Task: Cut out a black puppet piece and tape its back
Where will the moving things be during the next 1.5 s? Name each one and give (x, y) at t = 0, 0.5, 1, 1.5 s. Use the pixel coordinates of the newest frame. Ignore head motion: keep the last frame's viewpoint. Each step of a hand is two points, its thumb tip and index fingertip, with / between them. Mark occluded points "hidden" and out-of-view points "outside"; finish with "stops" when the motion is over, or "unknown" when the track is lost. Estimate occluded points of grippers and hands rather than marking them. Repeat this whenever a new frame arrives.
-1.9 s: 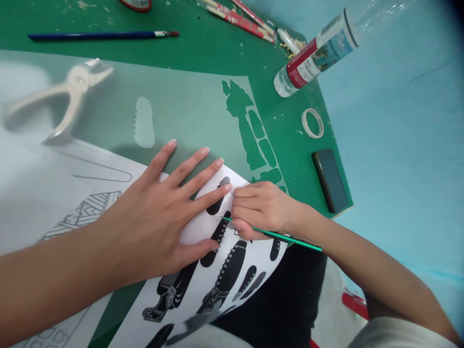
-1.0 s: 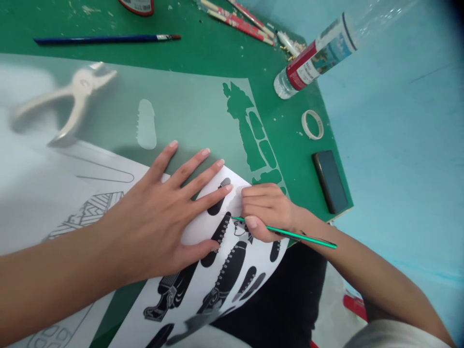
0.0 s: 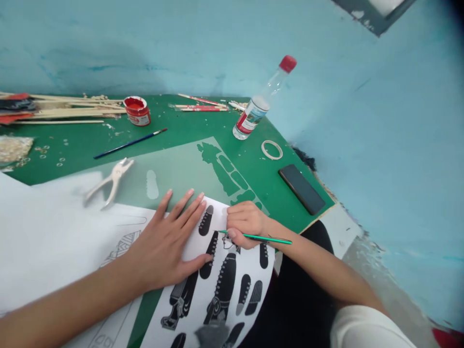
green craft knife: (256, 238) (258, 218) (256, 205) (253, 197)
left hand: (210, 255)/(208, 205) (206, 250)/(216, 239) (207, 252)/(217, 234) (203, 247)/(213, 233)
right hand: (226, 229)/(238, 239) (235, 210)/(245, 222) (234, 191)/(226, 197) (231, 191)/(221, 196)

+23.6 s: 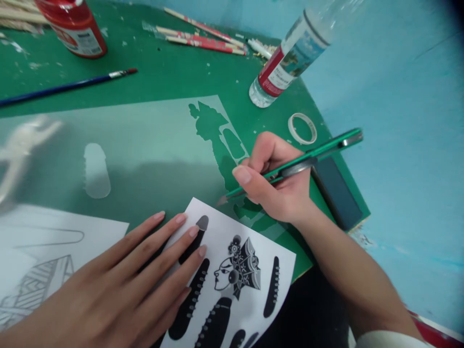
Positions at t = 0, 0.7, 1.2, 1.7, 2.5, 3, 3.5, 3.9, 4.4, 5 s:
green craft knife: (291, 167) (276, 212) (277, 228) (277, 232) (275, 247) (277, 248) (270, 265) (264, 268) (263, 270) (257, 281)
left hand: (184, 301)/(207, 257) (191, 296)/(212, 248) (190, 297)/(213, 247) (190, 295)/(212, 247) (190, 294)/(212, 245) (190, 294)/(213, 247) (187, 295)/(211, 247) (190, 294)/(213, 248) (190, 293)/(213, 248) (189, 290)/(212, 247)
right hand: (229, 171)/(257, 181) (226, 204)/(236, 223) (219, 208)/(244, 229) (218, 209)/(243, 230) (220, 211)/(236, 235) (221, 212)/(237, 235) (220, 216)/(234, 244) (222, 219)/(231, 247) (221, 220)/(231, 249) (223, 224)/(228, 252)

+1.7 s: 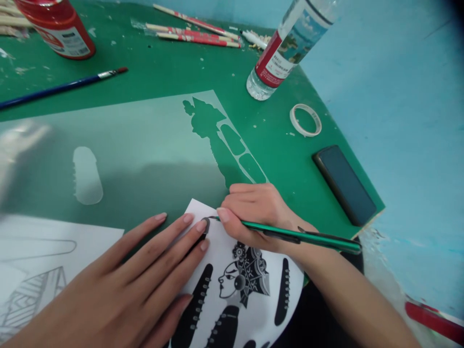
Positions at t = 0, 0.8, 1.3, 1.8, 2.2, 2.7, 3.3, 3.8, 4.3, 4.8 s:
green craft knife: (284, 233) (283, 249) (285, 250) (279, 269) (272, 273) (271, 275) (265, 288) (266, 289) (265, 293) (260, 300)
right hand: (218, 210)/(247, 232) (220, 212)/(240, 237) (221, 213)/(240, 237) (221, 217)/(238, 247) (223, 220)/(235, 251) (222, 222)/(234, 253) (224, 226)/(231, 256) (224, 226)/(230, 258) (222, 227)/(231, 262) (223, 228)/(230, 265)

